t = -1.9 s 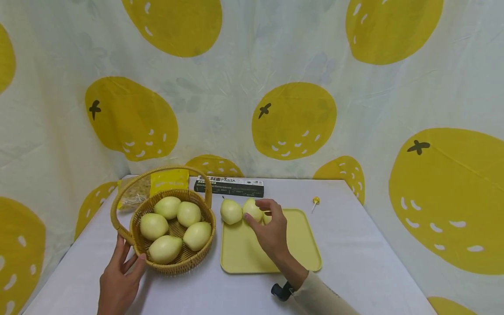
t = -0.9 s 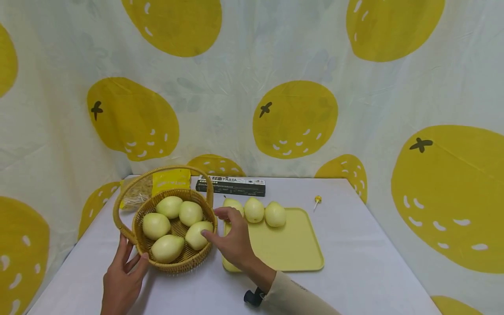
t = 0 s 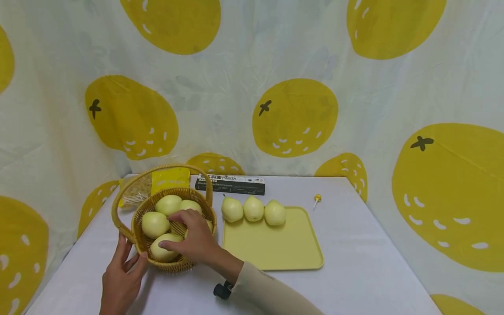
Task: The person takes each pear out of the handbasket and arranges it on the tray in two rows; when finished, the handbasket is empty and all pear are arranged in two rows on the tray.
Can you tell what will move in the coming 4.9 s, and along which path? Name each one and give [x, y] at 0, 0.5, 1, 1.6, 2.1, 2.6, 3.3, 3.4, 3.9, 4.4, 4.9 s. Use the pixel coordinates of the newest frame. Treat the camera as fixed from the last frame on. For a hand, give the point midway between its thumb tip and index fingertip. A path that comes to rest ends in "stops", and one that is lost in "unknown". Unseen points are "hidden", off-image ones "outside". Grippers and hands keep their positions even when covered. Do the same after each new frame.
pale yellow pear: [165, 248] [165, 247] [165, 247] [165, 246] [169, 235] [174, 232] [211, 221] [218, 220] [242, 215] [263, 214] [282, 211]
right hand: [167, 232] [168, 239] [170, 245] [168, 249] [169, 234] [177, 230] [215, 220] [222, 218] [246, 213] [265, 211] [288, 206]

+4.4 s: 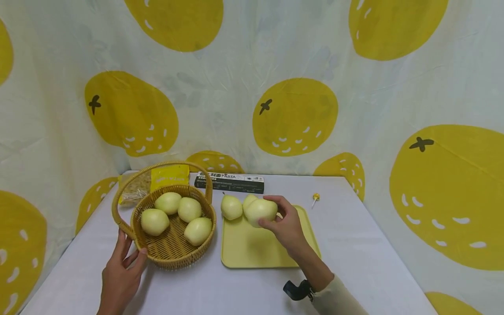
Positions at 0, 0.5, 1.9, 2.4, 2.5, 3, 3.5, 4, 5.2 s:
pale yellow pear: [262, 213] [281, 210] [297, 215] [296, 213] [296, 213] [295, 211] stops
right hand: [265, 210] [288, 205] [303, 209] [301, 207] [301, 206] [302, 207] [302, 206] [305, 201] [237, 209]

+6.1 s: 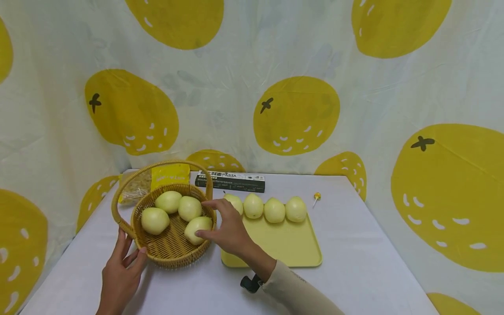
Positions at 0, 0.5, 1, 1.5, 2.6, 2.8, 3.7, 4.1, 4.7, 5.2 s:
pale yellow pear: [198, 229] [198, 230] [196, 231] [189, 236] [186, 231] [186, 231] [183, 228] [197, 225] [228, 226] [235, 239]
right hand: [203, 219] [198, 226] [194, 230] [185, 238] [184, 233] [184, 235] [181, 228] [195, 225] [229, 226] [236, 239]

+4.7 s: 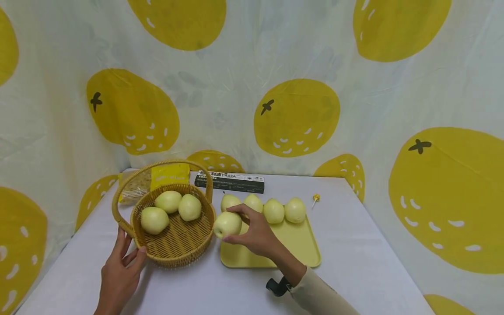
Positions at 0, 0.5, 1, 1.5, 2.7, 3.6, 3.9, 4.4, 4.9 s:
pale yellow pear: [228, 226] [234, 238] [233, 240] [231, 239] [231, 237] [236, 236] stops
right hand: [229, 226] [235, 239] [234, 242] [238, 240] [239, 235] [208, 218] [197, 215] [184, 208] [183, 206]

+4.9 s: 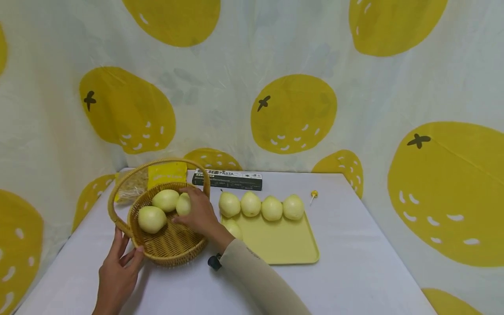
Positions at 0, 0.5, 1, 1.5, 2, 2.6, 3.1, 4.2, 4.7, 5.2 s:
pale yellow pear: [186, 206] [178, 216] [175, 221] [173, 218] [172, 214] [186, 212] [210, 214] [254, 222] [255, 232] [253, 233]
right hand: [180, 205] [178, 216] [176, 221] [173, 218] [172, 214] [187, 212] [212, 214] [258, 222] [258, 231] [257, 232]

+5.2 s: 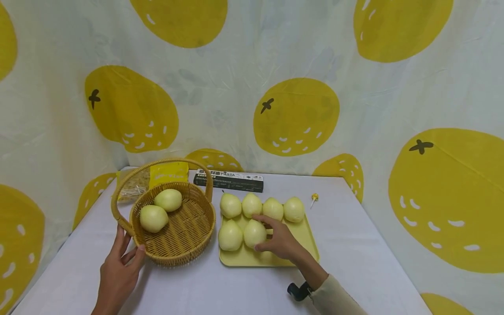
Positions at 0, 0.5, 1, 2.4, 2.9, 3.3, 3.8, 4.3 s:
right hand: [258, 233] [261, 233] [259, 222] [191, 215] [169, 214] [157, 215] [150, 223] [154, 226]

